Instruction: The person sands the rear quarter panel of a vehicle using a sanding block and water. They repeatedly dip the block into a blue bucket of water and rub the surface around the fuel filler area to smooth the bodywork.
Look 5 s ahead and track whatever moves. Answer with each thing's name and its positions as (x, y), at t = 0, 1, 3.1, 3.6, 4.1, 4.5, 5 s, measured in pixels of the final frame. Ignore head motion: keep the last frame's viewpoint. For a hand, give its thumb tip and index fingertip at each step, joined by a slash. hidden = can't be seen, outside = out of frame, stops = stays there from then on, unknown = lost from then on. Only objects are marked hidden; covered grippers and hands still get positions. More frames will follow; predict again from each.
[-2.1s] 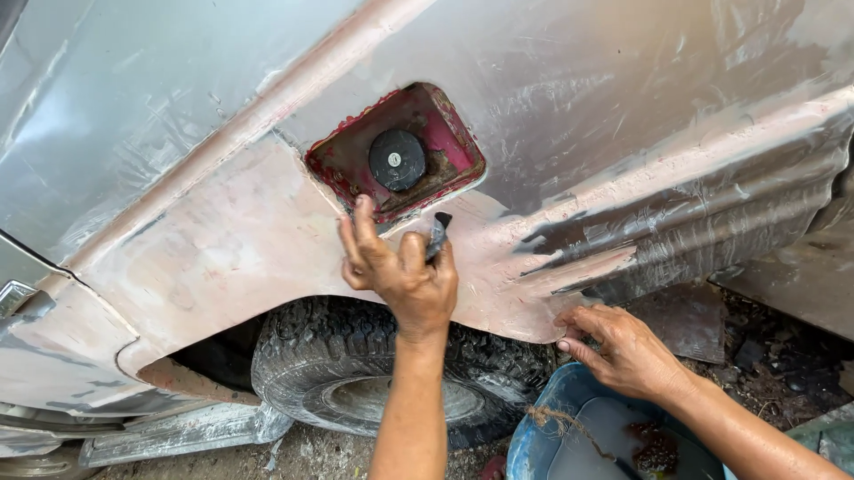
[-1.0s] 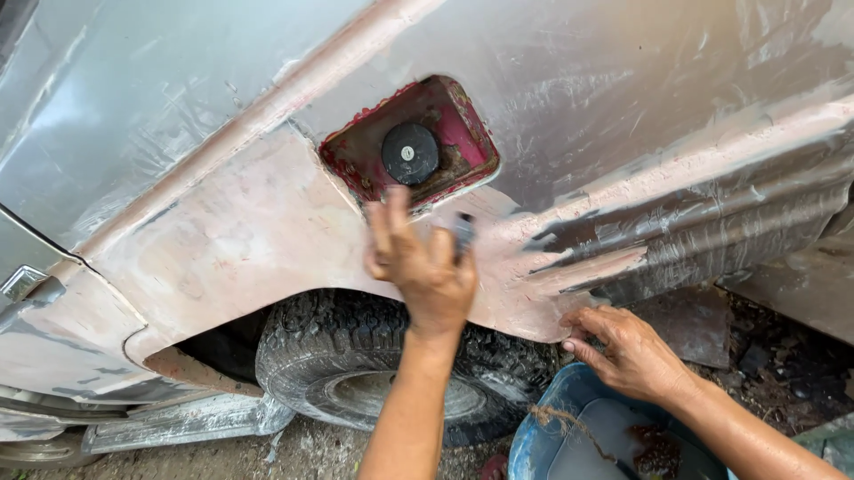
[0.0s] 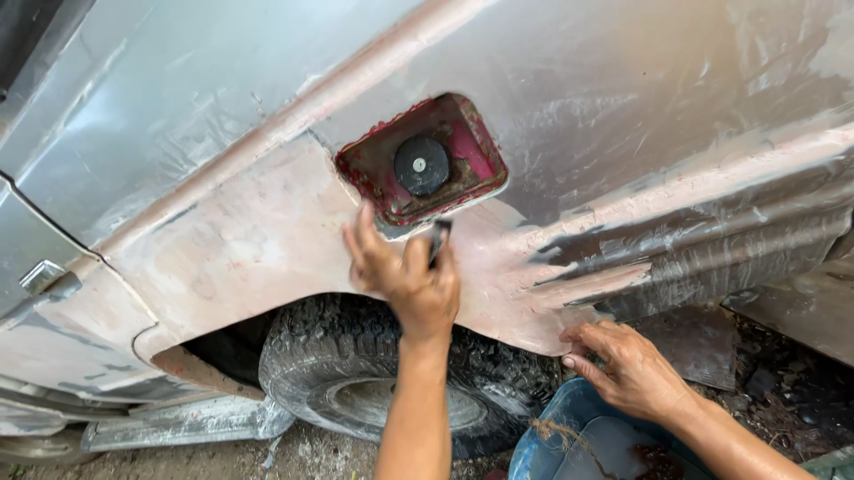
dark gray sanding block: (438, 241) (443, 247) hidden hidden hidden (460, 238) (489, 243)
right hand: (570, 361)/(566, 341) (569, 367)/(564, 348) (568, 365)/(567, 350) (594, 372)/(597, 361) (587, 358)/(581, 338) stops

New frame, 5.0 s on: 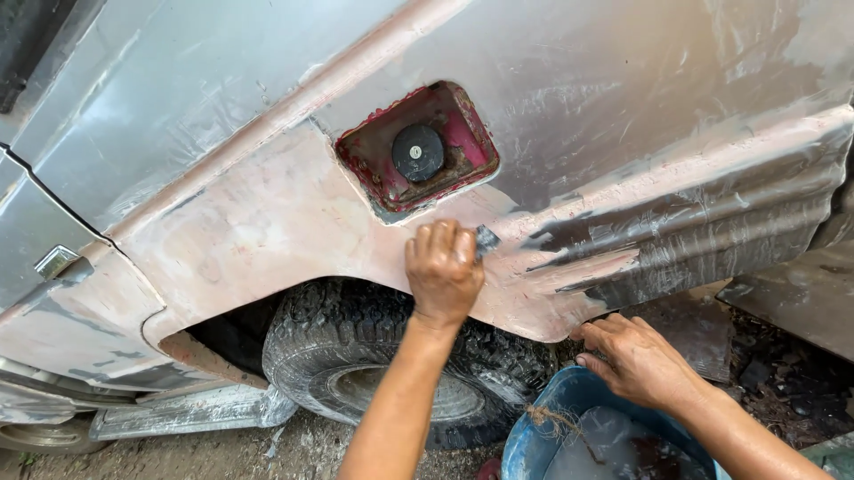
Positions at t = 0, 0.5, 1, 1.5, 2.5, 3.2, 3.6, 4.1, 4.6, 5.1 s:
dark gray sanding block: (483, 240) (472, 240) (452, 230) (447, 228) (448, 233) (488, 251) (458, 232) (465, 234) (495, 253) outside
left hand: (470, 214)/(457, 225) (469, 234)/(454, 234) (460, 222)/(450, 231) (457, 221)/(447, 220) (457, 230)/(445, 233) (464, 236)/(462, 240) (463, 232)/(453, 231) (465, 231)/(452, 231) (494, 250)/(481, 254) outside
right hand: (586, 359)/(583, 341) (584, 362)/(576, 340) (582, 363)/(575, 341) (582, 366)/(576, 346) (580, 372)/(573, 350) (579, 374)/(574, 355) (581, 374)/(574, 353) (581, 373)/(575, 353) (579, 371)/(573, 351) (568, 360)/(560, 340)

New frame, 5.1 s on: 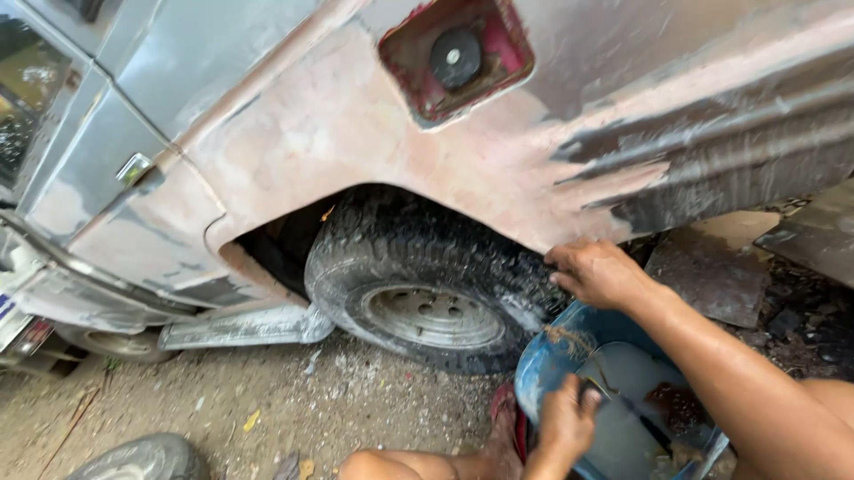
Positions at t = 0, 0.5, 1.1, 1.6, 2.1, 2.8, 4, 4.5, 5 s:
dark gray sanding block: (590, 391) (592, 403) (607, 393) (592, 389) (598, 391) (601, 397) hidden hidden (460, 184)
left hand: (590, 394)/(581, 389) (593, 418)/(582, 399) (600, 413)/(594, 395) (589, 403)/(582, 388) (593, 407)/(586, 389) (601, 410)/(596, 387) unknown
right hand: (559, 278)/(553, 261) (583, 281)/(582, 265) (548, 269)/(549, 254) (545, 266)/(548, 259) (542, 270)/(543, 261) (539, 275)/(540, 257) (491, 180)/(486, 130) (530, 255)/(525, 235) (542, 274)/(538, 252)

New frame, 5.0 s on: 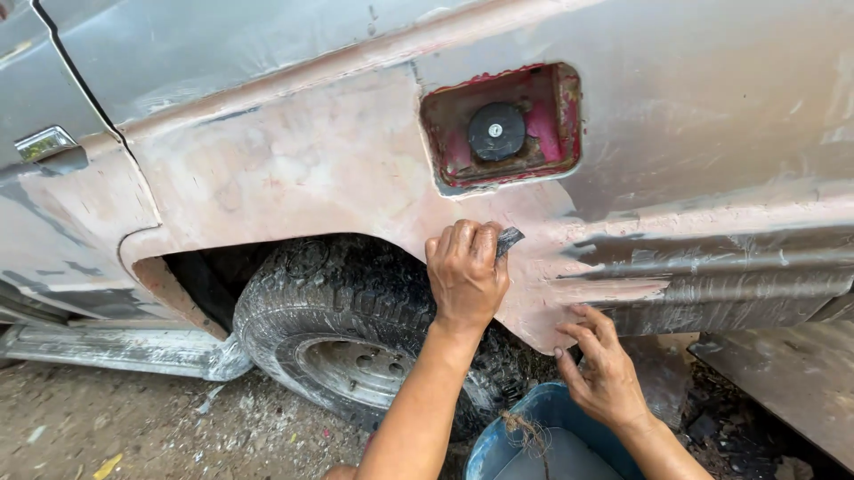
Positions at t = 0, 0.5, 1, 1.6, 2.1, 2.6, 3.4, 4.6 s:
dark gray sanding block: (506, 240) (511, 239) (516, 235) (510, 232) (511, 227) (501, 222) (512, 218) (519, 222)
left hand: (498, 246)/(497, 226) (504, 228)/(501, 235) (523, 220)/(505, 239) (507, 232)/(504, 231) (526, 214)/(497, 226) (511, 209)/(493, 212) (514, 215)/(503, 221) (528, 210)/(511, 217)
right hand: (559, 353)/(559, 328) (574, 353)/(575, 330) (586, 347)/(588, 324) (591, 347)/(592, 333) (590, 344)/(591, 330) (593, 339)/(590, 324) (589, 341)/(590, 328) (582, 353)/(579, 337)

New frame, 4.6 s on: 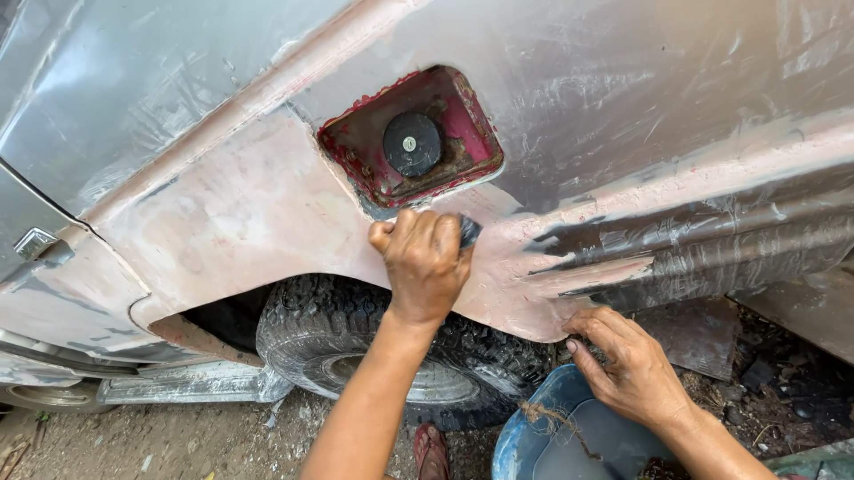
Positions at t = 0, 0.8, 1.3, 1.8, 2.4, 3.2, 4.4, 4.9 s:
dark gray sanding block: (467, 232) (451, 241) (461, 229) (453, 240) (441, 229) (467, 238) (472, 241) (467, 236)
left hand: (474, 217)/(457, 230) (452, 241)/(441, 233) (464, 220)/(450, 217) (462, 228)/(442, 221) (447, 231)/(434, 220) (467, 230)/(453, 232) (457, 233)/(458, 236) (473, 220)/(458, 219)

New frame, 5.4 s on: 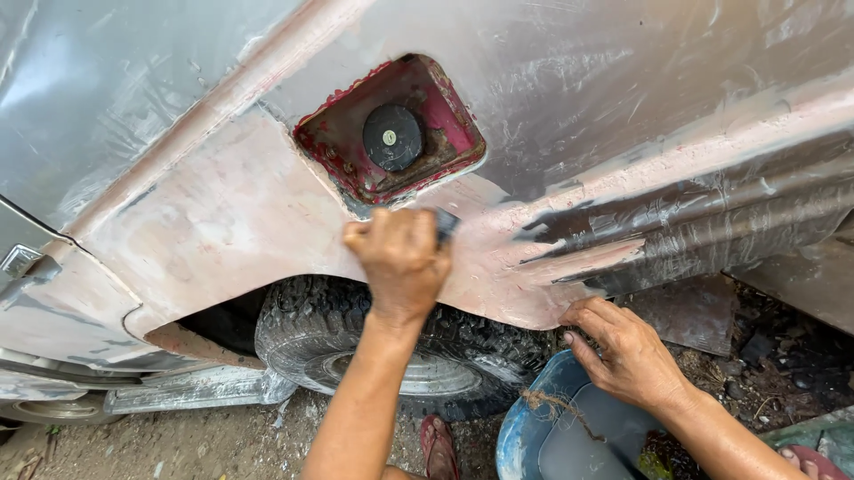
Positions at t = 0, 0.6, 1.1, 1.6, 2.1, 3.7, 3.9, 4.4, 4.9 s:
dark gray sanding block: (443, 225) (460, 230) (466, 236) (466, 233) (442, 221) hidden hidden hidden hidden
left hand: (449, 210)/(433, 212) (460, 214)/(444, 221) (448, 232)/(451, 229) (472, 214)/(451, 227) (437, 201)/(431, 218) unknown
right hand: (570, 340)/(564, 324) (568, 339)/(562, 324) (568, 338)/(561, 323) (568, 340)/(561, 325) (569, 339)/(563, 324) (580, 336)/(575, 323) (581, 332)/(575, 321) (578, 333)/(576, 324) (564, 322)/(559, 308)

